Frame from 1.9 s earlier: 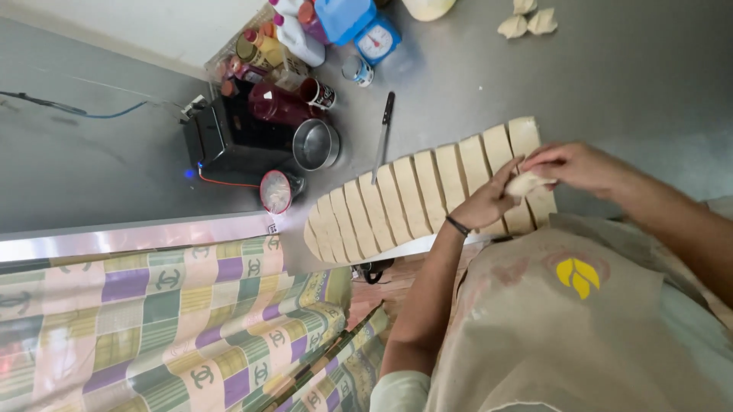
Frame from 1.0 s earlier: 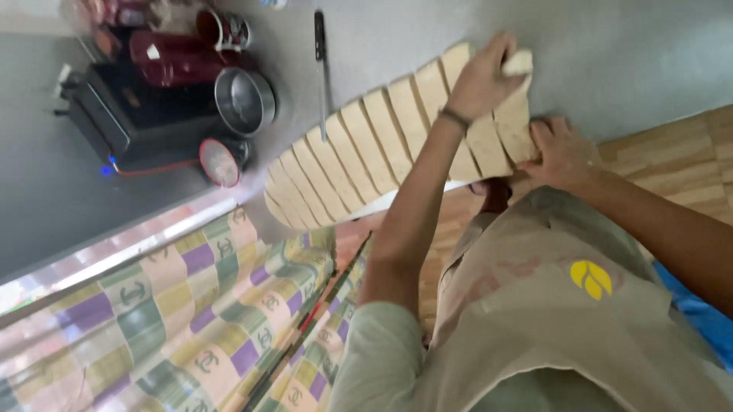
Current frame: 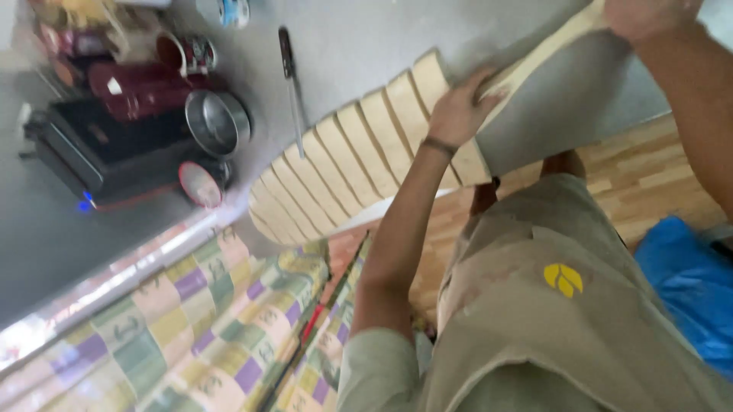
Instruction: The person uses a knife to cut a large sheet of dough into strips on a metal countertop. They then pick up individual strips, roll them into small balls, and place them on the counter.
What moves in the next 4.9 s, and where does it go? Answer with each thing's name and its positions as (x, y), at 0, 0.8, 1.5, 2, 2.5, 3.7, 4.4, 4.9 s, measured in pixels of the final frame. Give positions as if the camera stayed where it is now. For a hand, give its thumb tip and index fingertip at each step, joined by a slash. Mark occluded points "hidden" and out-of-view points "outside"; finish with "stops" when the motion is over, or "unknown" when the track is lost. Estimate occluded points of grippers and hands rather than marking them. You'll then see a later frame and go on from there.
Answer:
dough strip: (538, 55) (500, 97) (485, 97) (496, 117) (498, 119) (399, 165) (404, 154) (392, 161)
dough ball: hidden hidden hidden hidden hidden (477, 154) outside outside
left hand: (503, 93)/(493, 69) (438, 129)/(423, 101) (586, 40)/(573, 4) (587, 117)/(569, 84) (574, 131)/(568, 93) (470, 163)/(488, 159) (490, 137)/(457, 86) (457, 149)/(437, 92)
right hand: (617, 3)/(624, 11) (571, 109)/(586, 67) (603, 21)/outside (610, 120)/(604, 88) (631, 113)/(612, 83) (456, 163)/(471, 150) outside (474, 130)/(458, 112)

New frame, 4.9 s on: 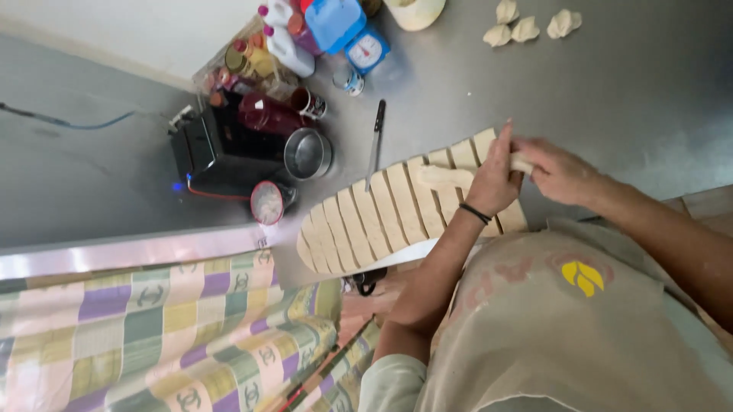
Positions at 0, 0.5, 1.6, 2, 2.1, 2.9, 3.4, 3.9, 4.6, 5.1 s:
dough strip: (460, 179) (462, 178) (459, 179) (455, 177) (458, 182) hidden hidden (539, 171) (541, 174) hidden
dough ball: hidden (535, 143) outside stops
dough ball: hidden hidden hidden (522, 158) (534, 150) outside outside outside hidden hidden
dough ball: hidden hidden hidden hidden hidden hidden (532, 170) (616, 101) outside hidden
left hand: (518, 171)/(510, 123) (529, 156)/(530, 157) (511, 183)/(502, 147) (519, 172)/(523, 168) (527, 166)/(533, 162) (551, 179)/(531, 137) (526, 181)/(518, 140) (586, 184)/(583, 189) (543, 190)/(547, 153) (539, 173)/(542, 175)
right hand: (533, 160)/(521, 148) (528, 141)/(531, 133) (528, 169)/(518, 162) (520, 157)/(515, 146) (512, 158)/(525, 143) (527, 167)/(519, 167) (523, 172)/(524, 169) (579, 124)/(621, 100) (550, 155)/(540, 155) (541, 163)/(534, 159)

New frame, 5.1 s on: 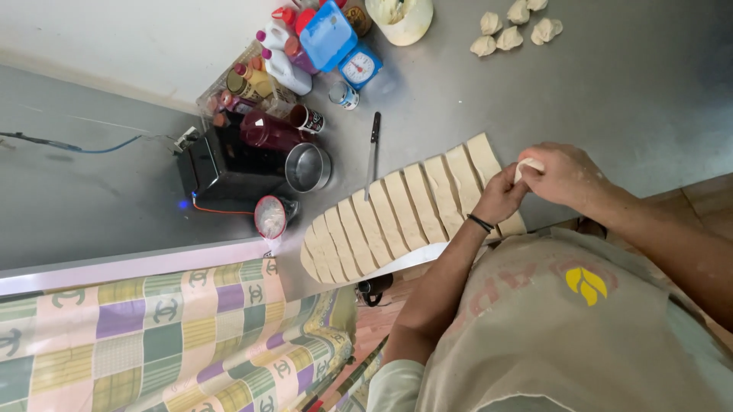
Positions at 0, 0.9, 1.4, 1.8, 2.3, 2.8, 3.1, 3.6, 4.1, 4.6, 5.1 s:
dough strip: hidden hidden hidden hidden (531, 172) (516, 175) (529, 169) (551, 160) (514, 159) (493, 168) (501, 163)
dough ball: (529, 167) (583, 20) stops
dough ball: hidden hidden (533, 185) (558, 147) (585, 19) hidden hidden hidden hidden hidden hidden
dough ball: hidden hidden hidden hidden hidden hidden (516, 164) (560, 120) hidden hidden hidden
left hand: (529, 178)/(531, 180) (556, 180)/(529, 131) (535, 185)/(517, 138) (555, 165)/(557, 175) (532, 176)/(523, 141) (521, 188)/(519, 146) (519, 172)/(505, 126) (558, 169)/(555, 155) (524, 161)/(491, 118) (495, 174)/(480, 121) (537, 154)/(545, 152)
right hand: (529, 169)/(522, 164) (535, 177)/(547, 182) (529, 189)/(516, 179) (538, 148)/(552, 145) (588, 38)/(593, 10) (537, 164)/(530, 163) (515, 170)/(511, 161) (556, 113)/(575, 126) (525, 114)/(522, 108) (493, 174)/(485, 176) (517, 135)/(534, 131)

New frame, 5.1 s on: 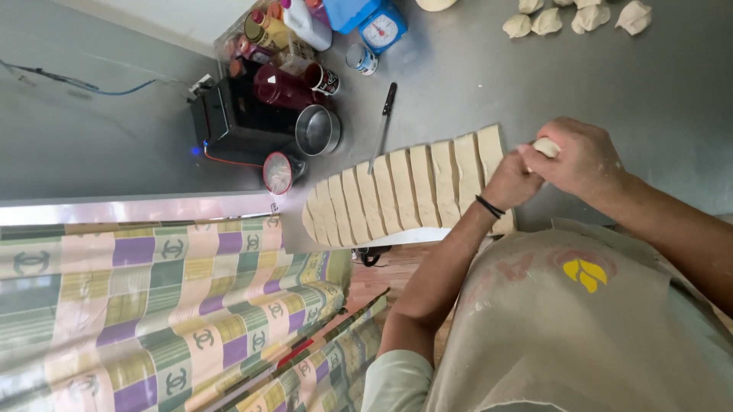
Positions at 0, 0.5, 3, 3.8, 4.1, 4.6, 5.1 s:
dough strip: (491, 158) (491, 158) (498, 184) (550, 160) (564, 168) (526, 156) (519, 154)
dough ball: (546, 147) (569, 52) hidden hidden hidden hidden hidden
left hand: (545, 167)/(553, 166) (525, 167)/(514, 124) (516, 156)/(518, 156) (542, 197)/(532, 158) (544, 193)/(546, 173) (464, 189)/(460, 184) (585, 127)/(576, 102)
right hand: (527, 146)/(545, 145) (581, 73)/(599, 49) (504, 233)/(527, 215) (574, 178)/(605, 149) (591, 192)/(625, 161) (594, 146)/(605, 132) unknown

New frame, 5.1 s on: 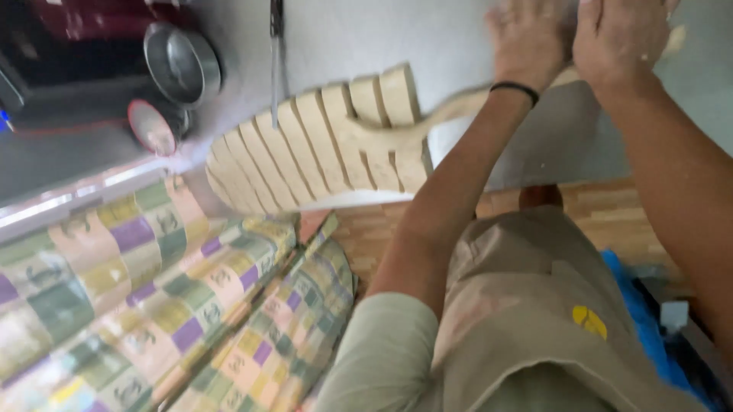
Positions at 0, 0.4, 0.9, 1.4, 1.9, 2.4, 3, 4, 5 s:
dough strip: (475, 101) (478, 130) (486, 140) (496, 130) (452, 168) (389, 176) (403, 166) (390, 171) (381, 169)
dough ball: hidden hidden hidden hidden hidden (526, 163) outside hidden hidden
dough ball: hidden hidden hidden hidden hidden hidden hidden (522, 120) outside
left hand: (564, 41)/outside (588, 59)/(573, 23) (576, 127)/(568, 88) (570, 159)/(585, 121) (549, 195)/(592, 128) (512, 159)/(527, 146) (508, 160)/(518, 88) (512, 157)/(513, 153) (462, 186)/(482, 120)

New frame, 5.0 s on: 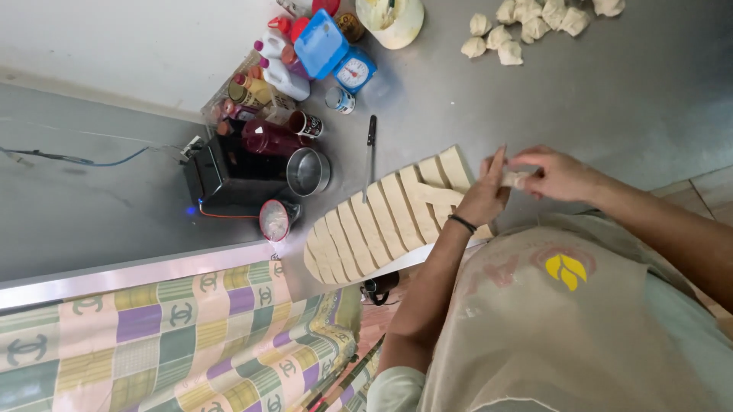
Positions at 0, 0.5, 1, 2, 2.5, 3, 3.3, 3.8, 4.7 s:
dough strip: (447, 197) (455, 195) (465, 184) (468, 190) (530, 195) (525, 192) (481, 186) (523, 159) hidden
dough ball: hidden (528, 157) (557, 50) (535, 49) stops
dough ball: hidden hidden hidden (522, 159) (557, 52) stops
dough ball: hidden hidden hidden hidden hidden hidden (528, 173) (582, 56) hidden
left hand: (506, 196)/(507, 147) (525, 175)/(533, 167) (528, 174)/(517, 132) (521, 170)/(530, 163) (520, 177)/(500, 140) (521, 205)/(524, 154) (530, 186)/(531, 173) (528, 168)/(533, 146) (522, 191)/(512, 158)
right hand: (521, 183)/(513, 173) (512, 159)/(521, 151) (566, 72)/(574, 75) (506, 156)/(516, 151) (563, 93)/(564, 89) (531, 193)/(522, 178) (521, 169)/(518, 166) (576, 75)/(584, 49) (513, 178)/(509, 166)

